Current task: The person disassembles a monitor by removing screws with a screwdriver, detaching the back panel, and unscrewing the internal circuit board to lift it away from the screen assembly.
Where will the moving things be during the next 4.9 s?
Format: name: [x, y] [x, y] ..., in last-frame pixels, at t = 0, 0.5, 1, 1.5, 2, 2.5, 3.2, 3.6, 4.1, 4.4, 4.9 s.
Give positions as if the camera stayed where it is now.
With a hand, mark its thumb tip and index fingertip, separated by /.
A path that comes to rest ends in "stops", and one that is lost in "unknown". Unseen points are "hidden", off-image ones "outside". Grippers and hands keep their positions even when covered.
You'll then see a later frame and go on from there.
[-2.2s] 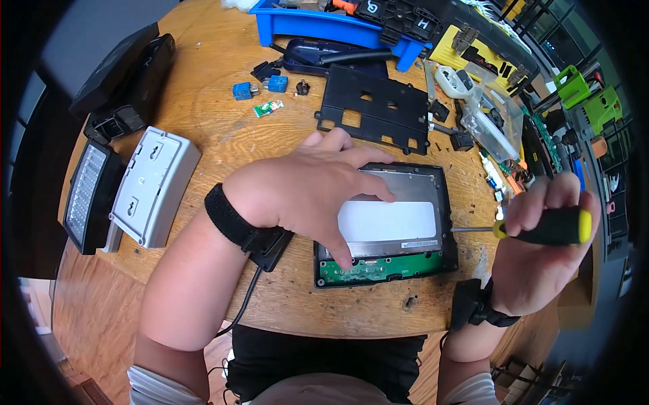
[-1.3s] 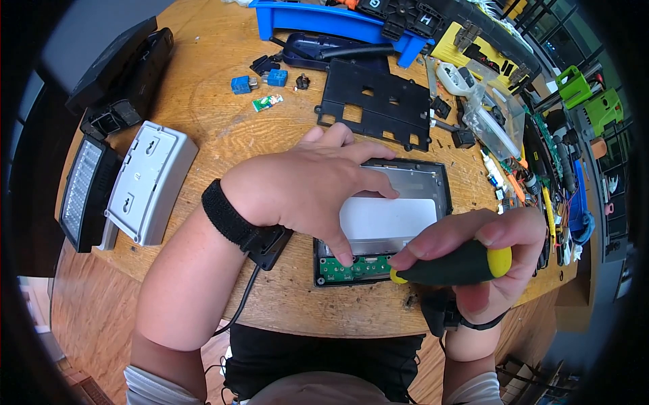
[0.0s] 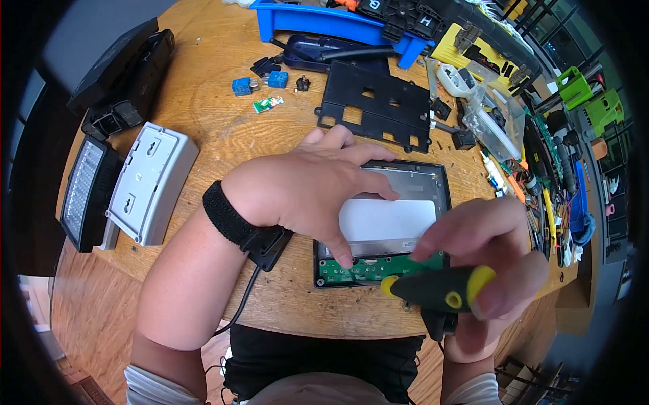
black and yellow screwdriver: [426, 288] [436, 281] [433, 256] [491, 221] [429, 248] [425, 244] [445, 243] [446, 239] [450, 235] [449, 231] [468, 192]
left hand: [337, 256]/[389, 198] [336, 258]/[388, 198] [338, 260]/[385, 204] [337, 258]/[388, 201] [339, 247]/[390, 198] [338, 243]/[390, 198] [337, 262]/[327, 241] [336, 267]/[325, 250] [333, 262]/[322, 249] [333, 260]/[322, 246] [336, 260]/[325, 243]
right hand: [439, 374]/[481, 310] [474, 333]/[504, 288] [483, 258]/[491, 202] [550, 236]/[551, 128] [413, 265]/[419, 240] [410, 261]/[417, 240] [432, 259]/[438, 242] [433, 255]/[437, 240] [434, 254]/[438, 234] [433, 252]/[438, 229] [446, 203]/[459, 189]

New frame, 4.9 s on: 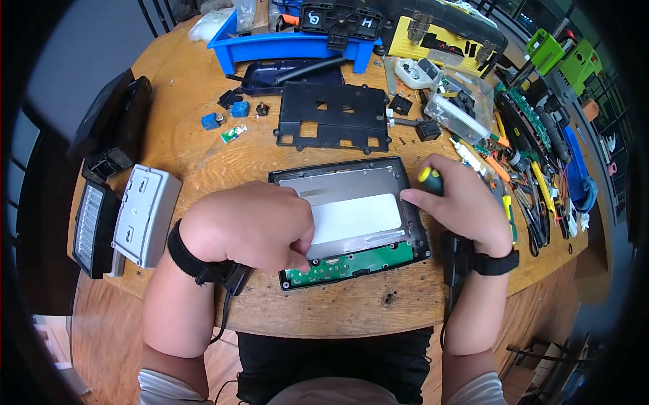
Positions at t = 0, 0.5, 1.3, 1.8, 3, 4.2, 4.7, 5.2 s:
black and yellow screwdriver: [432, 182] [420, 194] [385, 242] [380, 233] [418, 205] [443, 156] [434, 162] [433, 162]
monitor screen assembly with green circuit board: [348, 221] [349, 221] [336, 223] [337, 224] [348, 223] [367, 140] stops
left hand: [302, 265]/[292, 250] [293, 266]/[290, 254] [306, 257]/[292, 243] [299, 258]/[294, 167] [318, 230]/[281, 165] [332, 184]/[310, 101] [334, 192]/[309, 92] [331, 190]/[307, 93]
right hand: [407, 197]/[424, 180] [412, 203]/[416, 185] [441, 271]/[434, 176] [406, 240]/[403, 171] [403, 218]/[418, 191] [419, 182]/[434, 150] [412, 191]/[439, 138] [411, 191]/[439, 136]

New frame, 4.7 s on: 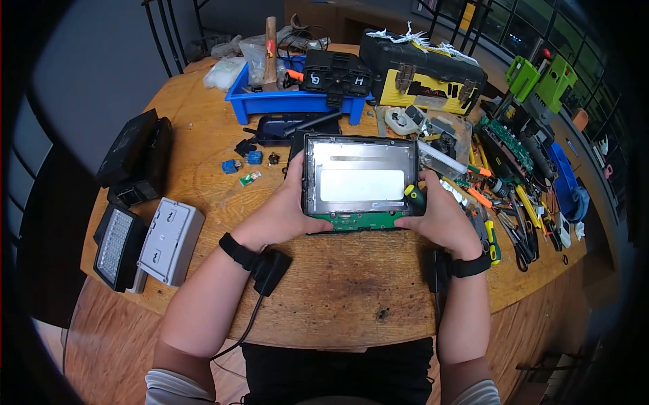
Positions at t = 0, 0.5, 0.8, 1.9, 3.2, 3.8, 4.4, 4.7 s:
black and yellow screwdriver: [416, 198] [415, 198] [415, 198] [412, 196] [407, 198] [409, 196] [411, 194] [443, 170]
left hand: [333, 227]/[312, 147] [331, 225]/[310, 147] [331, 228]/[308, 146] [329, 226]/[312, 146] [327, 224]/[323, 157] [328, 224]/[324, 159] [331, 215]/[322, 161] [332, 223]/[326, 157]
right hand: [398, 223]/[420, 177] [397, 224]/[420, 177] [397, 225]/[422, 177] [395, 222]/[421, 176] [395, 212]/[418, 162] [391, 214]/[417, 164] [394, 211]/[418, 165] [444, 177]/[437, 146]

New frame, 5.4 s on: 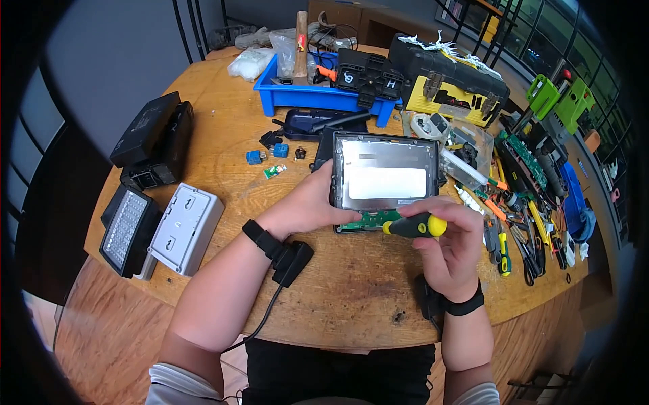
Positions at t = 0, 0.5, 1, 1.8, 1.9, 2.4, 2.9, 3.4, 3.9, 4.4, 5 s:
black and yellow screwdriver: [406, 228] [405, 227] [393, 239] [390, 237] [393, 240] [396, 239] [400, 236] [395, 232] [397, 229] stops
right hand: [405, 238]/[432, 212] [402, 238]/[429, 211] [386, 261]/[395, 233] [389, 256]/[407, 244] [394, 259]/[411, 249] [393, 261]/[417, 247] [396, 256]/[427, 240] [396, 251]/[425, 237] [401, 238]/[427, 233] [404, 243]/[423, 236] [406, 244]/[431, 235]

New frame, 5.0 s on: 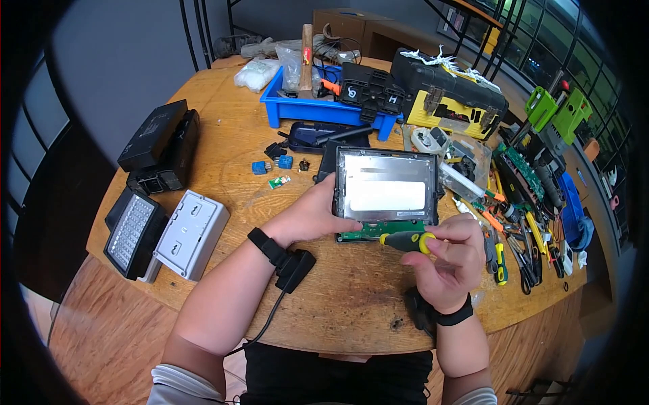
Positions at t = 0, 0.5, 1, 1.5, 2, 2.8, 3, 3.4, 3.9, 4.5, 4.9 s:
right hand: [404, 253]/[427, 245] [411, 245]/[427, 239] [406, 249]/[430, 237] [407, 244]/[431, 235] [404, 249]/[426, 244] [399, 249]/[426, 243] [397, 252]/[428, 242] [407, 245]/[425, 243] [401, 246]/[426, 240] [401, 243]/[426, 237] [405, 239]/[431, 238]

